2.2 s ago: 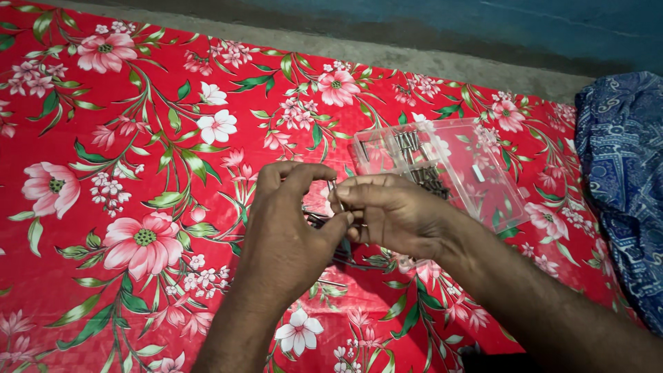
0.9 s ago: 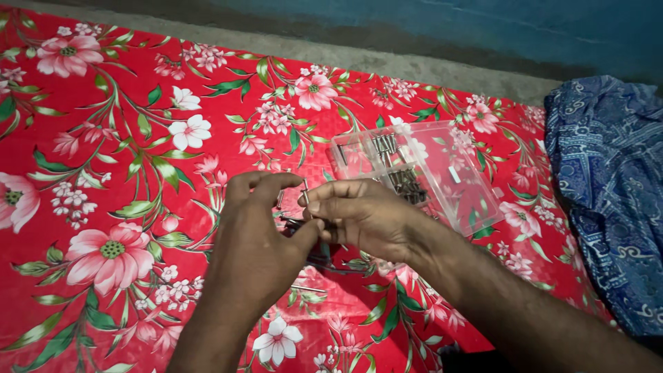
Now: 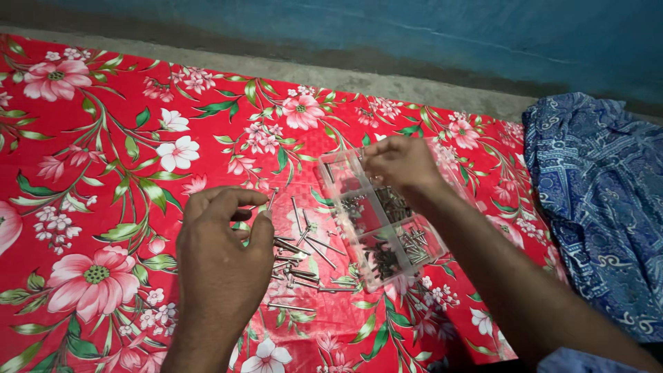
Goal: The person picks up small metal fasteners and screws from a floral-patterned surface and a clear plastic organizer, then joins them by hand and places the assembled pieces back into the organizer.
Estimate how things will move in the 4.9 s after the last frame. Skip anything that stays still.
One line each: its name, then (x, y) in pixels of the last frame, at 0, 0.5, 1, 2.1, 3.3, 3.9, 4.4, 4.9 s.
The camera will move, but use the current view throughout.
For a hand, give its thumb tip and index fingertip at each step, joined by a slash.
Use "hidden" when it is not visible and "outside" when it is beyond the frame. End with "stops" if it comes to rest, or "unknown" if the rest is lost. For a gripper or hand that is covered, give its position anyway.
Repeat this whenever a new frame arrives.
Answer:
left hand: (263, 219)/(259, 201) (264, 216)/(260, 200) (259, 213)/(259, 200) (255, 206)/(247, 211) (263, 212)/(259, 205) (317, 237)/(304, 182) (316, 244)/(308, 184) (315, 241)/(298, 187)
right hand: (369, 161)/(367, 156) (345, 168)/(348, 168) (348, 159)/(341, 157) (322, 266)/(315, 258) (323, 218)/(307, 201) (314, 215)/(311, 188) (321, 211)/(313, 188) (316, 214)/(306, 191)

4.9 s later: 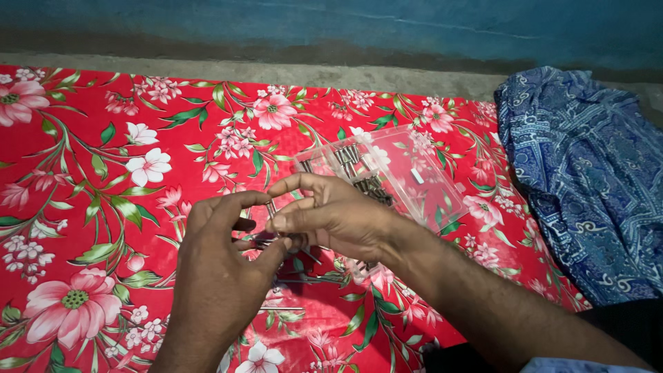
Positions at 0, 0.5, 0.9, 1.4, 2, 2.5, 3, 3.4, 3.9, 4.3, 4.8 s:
long metal screw: (273, 218) (271, 219) (271, 221) (270, 222) (276, 218) (295, 175) hidden hidden hidden hidden hidden
left hand: (284, 245)/(262, 191) (285, 247)/(258, 195) (282, 248)/(257, 196) (281, 248)/(254, 196) (271, 242)/(253, 201) (265, 235)/(246, 198) (253, 233)/(241, 200) (250, 231)/(241, 200) (249, 230)/(241, 200) (234, 226)/(233, 202) (238, 219)/(221, 235)
right hand: (283, 218)/(273, 194) (281, 221)/(269, 197) (278, 219)/(267, 196) (277, 223)/(264, 203) (279, 228)/(268, 221) (303, 182)/(298, 172) (334, 169)/(337, 163) (324, 172)/(326, 165) (323, 164)/(317, 162) (325, 159)/(318, 162) (316, 254)/(316, 256)

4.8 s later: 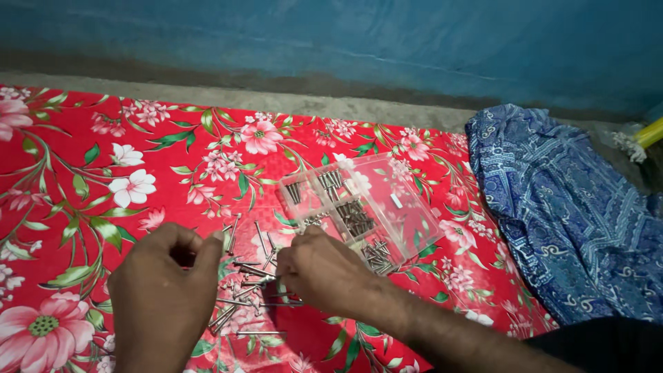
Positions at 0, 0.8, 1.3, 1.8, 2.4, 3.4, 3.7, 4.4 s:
long metal screw: hidden hidden (240, 244) (253, 239) (252, 238) (246, 240) (244, 241) (252, 239)
left hand: (214, 241)/(196, 257) (209, 252)/(208, 242) (231, 254)/(222, 250) (263, 263)/(242, 215) (260, 266)/(240, 215) (256, 267)/(235, 220) (251, 265)/(228, 214) (257, 267)/(239, 204)
right hand: (292, 275)/(292, 278) (271, 299)/(265, 281) (257, 246)/(259, 243) (255, 236)/(255, 232) (254, 238)/(254, 235) (251, 245)/(251, 240) (255, 242)/(249, 239) (262, 231)/(251, 231)

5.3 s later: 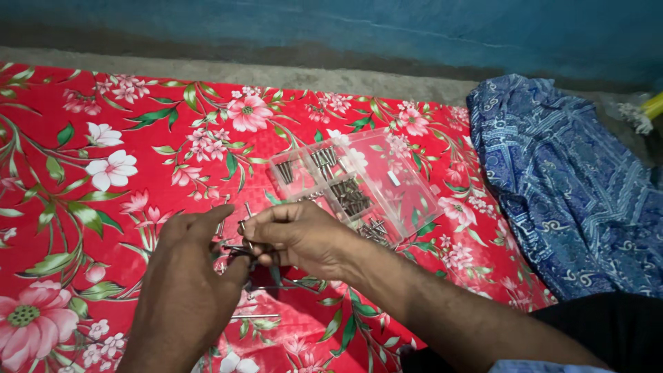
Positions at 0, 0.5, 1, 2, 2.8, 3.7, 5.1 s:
long metal screw: (247, 237) (304, 171) hidden hidden hidden hidden hidden
left hand: (247, 257)/(225, 202) (224, 232)/(206, 202) (221, 231)/(207, 202) (219, 233)/(206, 205) (202, 233)/(192, 214) (197, 236)/(191, 219) (205, 245)/(202, 221)
right hand: (252, 228)/(248, 231) (305, 179)/(306, 178) (297, 172)/(307, 168) (298, 170)/(297, 164) (280, 233)/(276, 226) (269, 263)/(220, 243) (254, 252)/(249, 242)

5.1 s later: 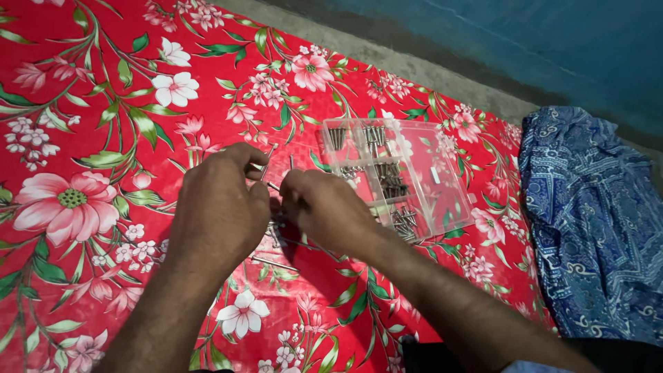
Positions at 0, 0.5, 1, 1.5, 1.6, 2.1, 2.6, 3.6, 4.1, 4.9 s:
long metal screw: hidden (284, 192) (281, 189) (282, 184) (283, 184) (283, 183) (287, 173) (286, 187) (287, 184) (294, 182)
left hand: (257, 184)/(257, 162) (282, 215)/(275, 159) (287, 211)/(275, 166) (294, 207)/(279, 159) (293, 209)/(280, 156) (294, 206)/(275, 157) (284, 198)/(270, 157) (284, 194)/(272, 182) (282, 191)/(277, 184) (292, 201)/(275, 168)
right hand: (292, 206)/(290, 195) (288, 178)/(291, 155) (294, 178)/(288, 158) (284, 189)/(285, 187) (286, 187)/(287, 186) (287, 189)/(283, 183) (288, 188)/(288, 178) (291, 182)/(284, 176) (294, 179)/(291, 174) (299, 173)/(295, 173)

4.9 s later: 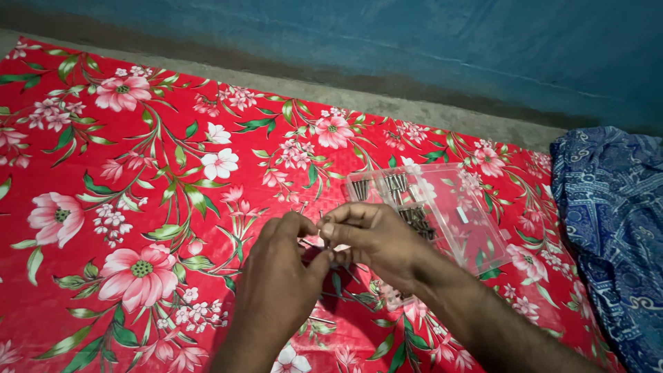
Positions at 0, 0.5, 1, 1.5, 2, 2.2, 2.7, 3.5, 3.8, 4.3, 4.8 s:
left hand: (324, 254)/(307, 226) (332, 254)/(317, 200) (340, 251)/(320, 203) (338, 252)/(318, 208) (336, 250)/(319, 208) (330, 251)/(320, 206) (331, 251)/(319, 205) (302, 224)/(305, 215) (316, 246)/(316, 215) (323, 235)/(312, 224) (326, 227)/(316, 219)
right hand: (328, 227)/(325, 227) (332, 224)/(326, 225) (331, 224)/(323, 223) (332, 230)/(326, 209) (329, 233)/(323, 208) (331, 230)/(324, 205) (329, 229)/(324, 205) (320, 233)/(314, 240) (328, 221)/(318, 231) (334, 215)/(327, 228) (335, 218)/(318, 232)

